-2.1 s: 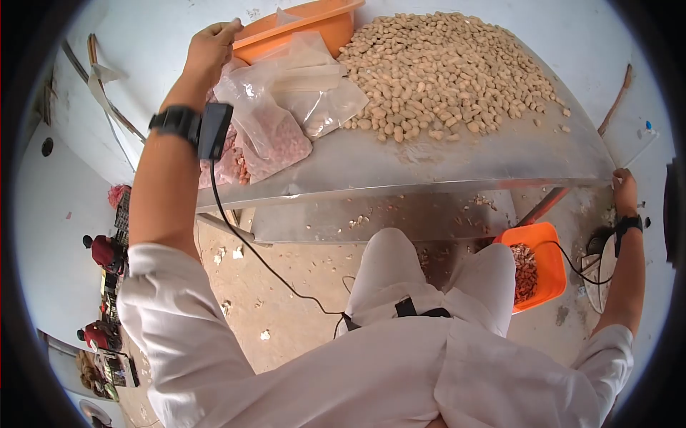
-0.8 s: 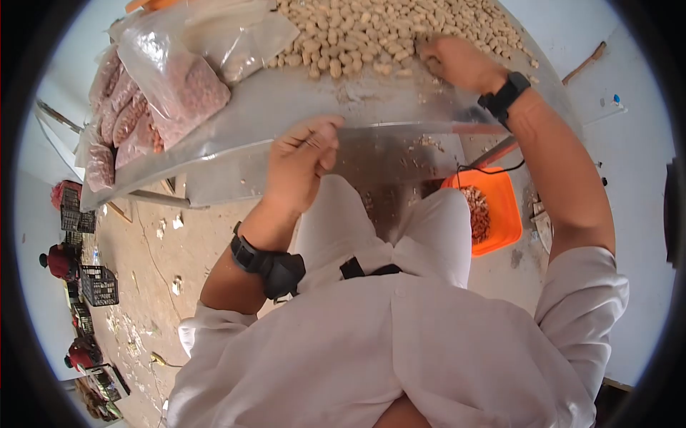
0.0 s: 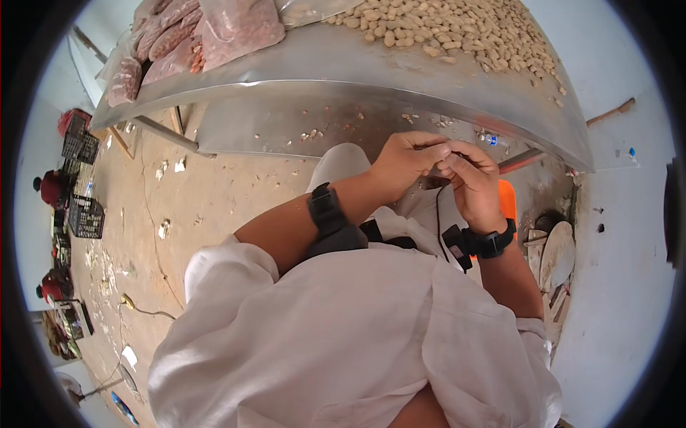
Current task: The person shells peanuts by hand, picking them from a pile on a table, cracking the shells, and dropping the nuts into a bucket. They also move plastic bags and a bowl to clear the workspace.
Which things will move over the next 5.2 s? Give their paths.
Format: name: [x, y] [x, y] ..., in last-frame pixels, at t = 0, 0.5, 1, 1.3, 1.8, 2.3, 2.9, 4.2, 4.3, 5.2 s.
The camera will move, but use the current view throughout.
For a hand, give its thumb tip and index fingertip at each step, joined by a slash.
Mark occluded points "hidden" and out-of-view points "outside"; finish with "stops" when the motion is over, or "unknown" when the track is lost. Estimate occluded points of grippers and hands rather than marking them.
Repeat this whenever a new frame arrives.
peanut pod: [444, 156] [442, 155] [454, 152] [455, 150] [456, 147] [457, 144] [441, 127] hidden hidden hidden
left hand: [446, 149]/[451, 147] [437, 155]/[439, 145] [457, 153]/[462, 148] [463, 149]/[460, 148] [455, 147]/[454, 150] [458, 139]/[455, 152] [435, 117]/[448, 121] [425, 143]/[433, 140] [421, 141]/[429, 139] [427, 139]/[433, 139]
right hand: [452, 156]/[449, 145] [452, 155]/[449, 145] [464, 151]/[456, 141] [470, 136]/[457, 134] [461, 122]/[454, 137] [466, 127]/[445, 123] [443, 135]/[447, 125] [530, 75]/[529, 68] [519, 65]/[515, 58] [523, 78]/[517, 72]

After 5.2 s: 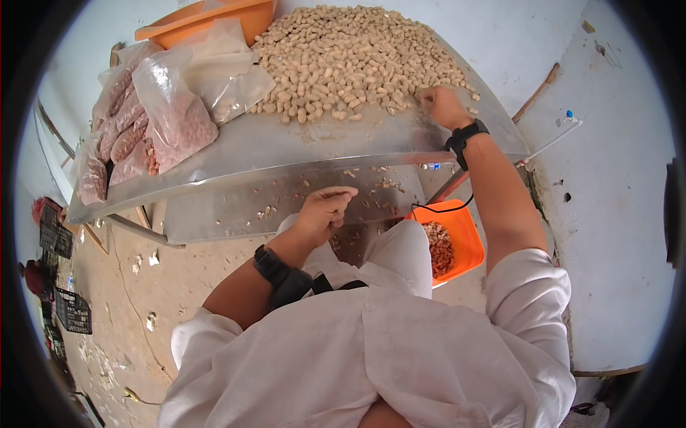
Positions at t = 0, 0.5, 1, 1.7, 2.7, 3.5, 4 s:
peanut pod: [421, 100] [383, 163] [377, 175] [370, 188] [362, 182] hidden hidden
left hand: [348, 195]/[355, 193] [383, 165]/[386, 160] [385, 197]/[383, 201] [374, 190]/[374, 195] [355, 178]/[367, 172] [336, 194]/[342, 191] [326, 189]/[334, 197]
right hand: [427, 105]/[421, 102] [392, 163]/[387, 157] [380, 180]/[378, 193] [372, 176]/[360, 181] [369, 183]/[361, 185] [489, 204]/[493, 197] [426, 92]/[421, 78]

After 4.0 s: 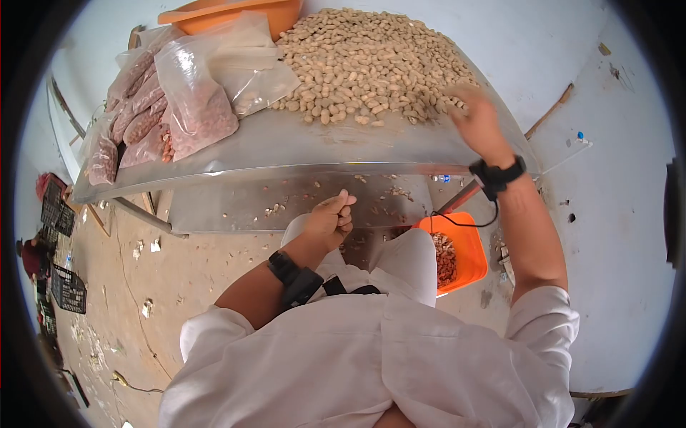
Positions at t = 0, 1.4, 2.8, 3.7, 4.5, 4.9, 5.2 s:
peanut pod: hidden [371, 91] [400, 168] [391, 154] [374, 184] hidden hidden
left hand: [343, 192]/[351, 201] [346, 178]/[356, 177] [398, 173]/[401, 168] [383, 154]/[392, 160] [374, 173]/[376, 176] [370, 185]/[381, 189] [384, 191]/[392, 196]
right hand: [451, 106]/[448, 92] [382, 97]/[374, 84] [408, 168]/[398, 162] [402, 156]/[393, 153] [385, 188]/[378, 175] [483, 220]/[483, 212] [465, 215]/[466, 196]

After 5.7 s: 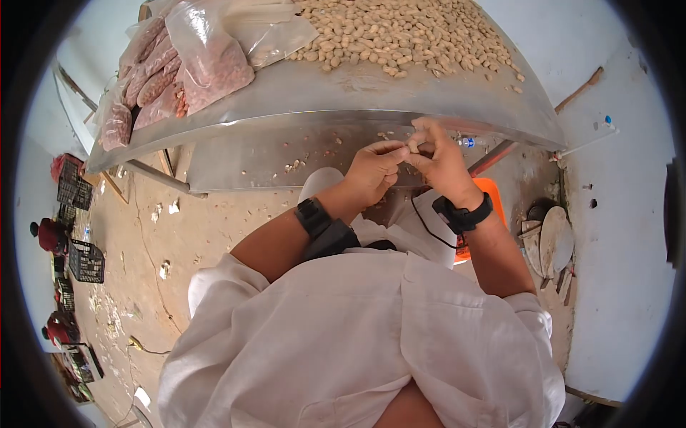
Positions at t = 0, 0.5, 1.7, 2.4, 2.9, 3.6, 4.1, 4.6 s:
left hand: [403, 148]/[408, 146] [401, 143]/[407, 139] [408, 147]/[414, 147] [401, 146]/[412, 146] [398, 146]/[403, 146] [378, 127]/[382, 148] outside outside
right hand: [409, 156]/[414, 128] [415, 143]/[412, 140] [416, 149]/[407, 153] [422, 143]/[413, 143] [413, 147]/[410, 140] [513, 210]/[522, 207] [489, 218]/[492, 213] [495, 220]/[497, 213]

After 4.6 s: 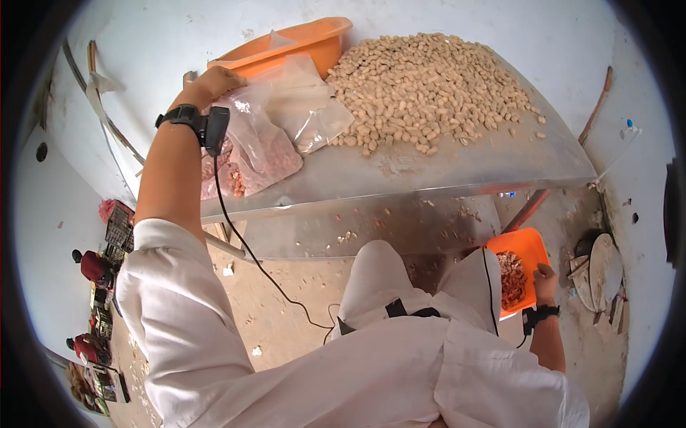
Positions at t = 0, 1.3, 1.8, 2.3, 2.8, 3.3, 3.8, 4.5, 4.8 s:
left hand: [245, 80]/[240, 87] [357, 156]/[353, 136] [363, 160]/[364, 139] [362, 154]/[360, 143] [358, 154]/[358, 146] [357, 155]/[355, 148] [353, 150]/[351, 147] [349, 148]/[349, 145] [347, 148]/[348, 146]
right hand: [537, 270]/[539, 263] [610, 117]/[606, 110] [545, 111]/[546, 94] [541, 107]/[539, 87] [502, 100]/[490, 85] [452, 55]/[448, 45] [451, 40]/[453, 27] [433, 66]/[433, 56] [419, 54]/[415, 53]

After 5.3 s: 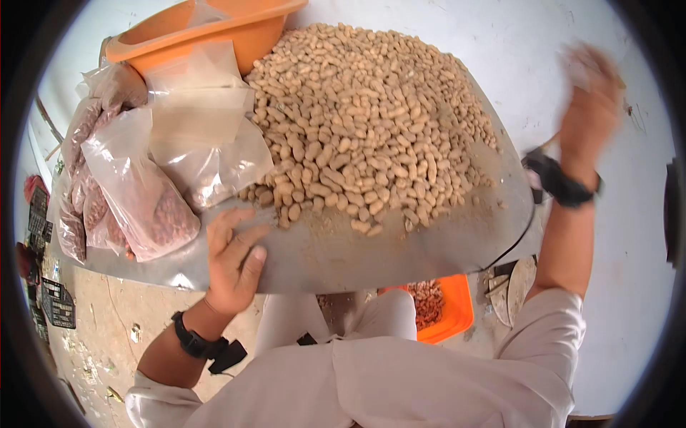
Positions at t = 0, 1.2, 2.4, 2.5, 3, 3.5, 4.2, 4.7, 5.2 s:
handful of peanut pods: hidden hidden hidden hidden hidden [400, 102] [384, 87] [401, 248] [405, 308]
left hand: [261, 248]/[262, 230] [352, 286]/[361, 265] [332, 266]/[338, 246] [331, 265]/[337, 246] [330, 266]/[335, 249] [327, 267]/[332, 250] [325, 266]/[330, 248] [333, 273]/[328, 246] [388, 322]/[394, 307]
right hand: [588, 75]/[586, 50] [452, 157]/[440, 138] [418, 112]/[415, 107] [408, 111]/[402, 105] [402, 116]/[402, 112] [404, 115]/[405, 106] [371, 101]/[379, 102] [386, 242]/[396, 246] [403, 296]/[404, 306]

